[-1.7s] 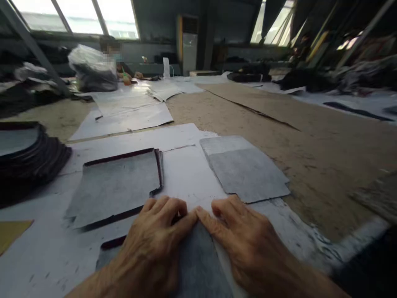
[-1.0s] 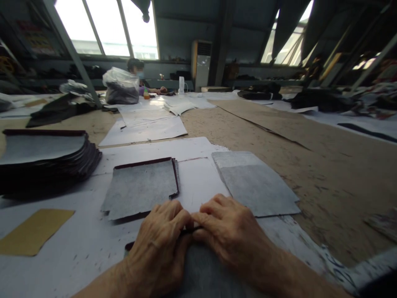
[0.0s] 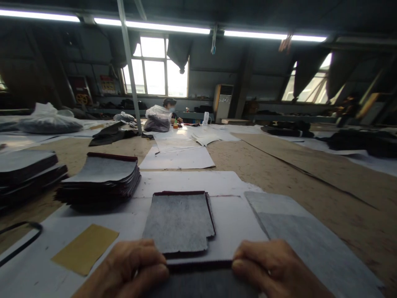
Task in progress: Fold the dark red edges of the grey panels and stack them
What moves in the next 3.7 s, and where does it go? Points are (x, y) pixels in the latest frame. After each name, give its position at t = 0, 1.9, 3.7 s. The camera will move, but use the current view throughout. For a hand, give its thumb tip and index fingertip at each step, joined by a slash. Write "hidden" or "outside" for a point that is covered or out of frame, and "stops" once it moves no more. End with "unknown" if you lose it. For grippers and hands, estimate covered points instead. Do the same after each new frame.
grey panel with dark red edge: (198, 284) (180, 223) (180, 223)
grey panel with dark red edge: (304, 238) (299, 239) outside
left hand: (165, 266)/(157, 287) (260, 295)/outside (205, 295)/(216, 283)
right hand: (235, 258)/(243, 281) (297, 240)/(303, 256) outside

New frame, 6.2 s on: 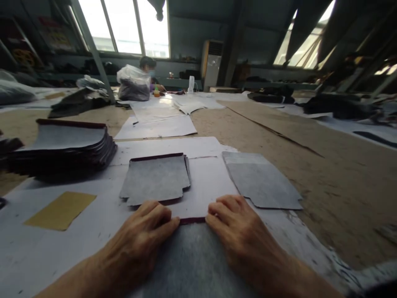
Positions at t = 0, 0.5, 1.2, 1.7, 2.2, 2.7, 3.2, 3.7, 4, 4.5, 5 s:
grey panel with dark red edge: (191, 265) (176, 264) (168, 262) (178, 252) (177, 252) (178, 258) (210, 258) (222, 256) (222, 252) (223, 251) (223, 258)
left hand: (164, 224)/(185, 222) (154, 226)/(177, 224) (149, 227)/(172, 220) (136, 246)/(162, 240) (137, 246)/(160, 243) (140, 242)/(159, 243) (185, 230)/(202, 220) (219, 220)/(232, 225) (221, 218)/(232, 225) (220, 229)/(238, 217) (218, 234)/(229, 237)
right hand: (222, 220)/(207, 225) (195, 233)/(186, 235) (181, 235)/(170, 227) (181, 233)/(162, 220) (182, 231)/(160, 222) (188, 228)/(166, 217) (270, 238)/(248, 227) (259, 237)/(238, 226) (257, 239)/(237, 227) (257, 238)/(238, 228) (254, 237)/(237, 230)

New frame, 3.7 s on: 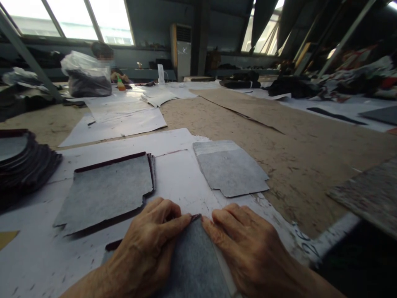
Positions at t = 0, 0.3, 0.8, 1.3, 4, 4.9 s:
grey panel with dark red edge: (183, 269) (183, 262) (185, 260) (187, 268) (120, 254) (110, 190)
left hand: (179, 225)/(196, 226) (182, 222)/(197, 226) (181, 236)/(202, 216) (182, 240)/(196, 238) (84, 247)/(91, 263) (78, 166)/(89, 164)
right hand: (222, 233)/(203, 225) (222, 235)/(203, 226) (222, 234)/(204, 226) (219, 233)/(203, 229) (170, 197)/(182, 215) (139, 151)/(145, 153)

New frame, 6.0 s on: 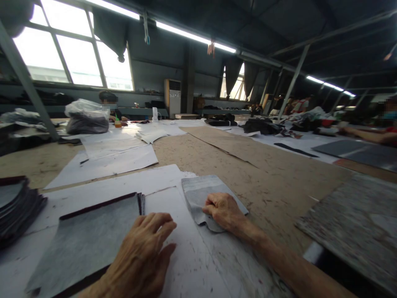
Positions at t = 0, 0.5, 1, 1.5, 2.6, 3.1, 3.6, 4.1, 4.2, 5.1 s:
grey panel with dark red edge: (212, 201) (214, 201) (238, 187) (271, 219) outside outside outside outside outside outside
left hand: (168, 243)/(178, 228) (193, 212)/(195, 216) (193, 209)/(194, 202) (195, 206)/(194, 200) outside outside outside outside/(111, 282) outside/(118, 279) outside

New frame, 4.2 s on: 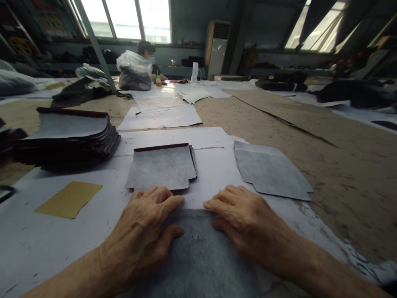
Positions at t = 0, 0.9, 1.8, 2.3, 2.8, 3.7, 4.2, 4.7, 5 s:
grey panel with dark red edge: (198, 255) (194, 257) (174, 259) (169, 261) (173, 249) (171, 244) (179, 252) (205, 254) (218, 251)
left hand: (174, 218)/(186, 203) (170, 221)/(190, 219) (148, 217)/(174, 213) (151, 223)/(170, 215) (134, 223)/(162, 213) (131, 251)/(156, 233) (125, 249)/(156, 233) (173, 232)/(186, 215) (217, 212)/(230, 205)
right hand: (218, 218)/(206, 212) (219, 228)/(205, 222) (204, 230)/(190, 231) (191, 233)/(179, 218) (183, 230)/(166, 220) (177, 226)/(155, 212) (183, 233)/(161, 221) (276, 235)/(251, 225) (266, 232)/(239, 217)

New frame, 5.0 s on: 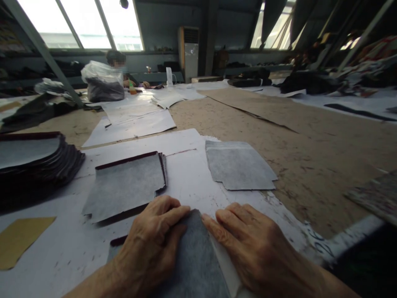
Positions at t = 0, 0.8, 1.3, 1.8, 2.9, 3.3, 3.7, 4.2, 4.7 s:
grey panel with dark red edge: (180, 265) (180, 255) (177, 257) (181, 263) (152, 243) (103, 233) (117, 189) (124, 185) (125, 186)
left hand: (182, 220)/(196, 209) (178, 234)/(202, 215) (181, 236)/(202, 216) (169, 245)/(190, 220) (164, 235)/(165, 237) (76, 223)/(78, 244) (94, 166)/(96, 176) (103, 173)/(116, 168) (126, 196)/(131, 182)
right hand: (227, 232)/(204, 221) (224, 232)/(203, 220) (228, 221)/(209, 211) (228, 232)/(199, 219) unknown

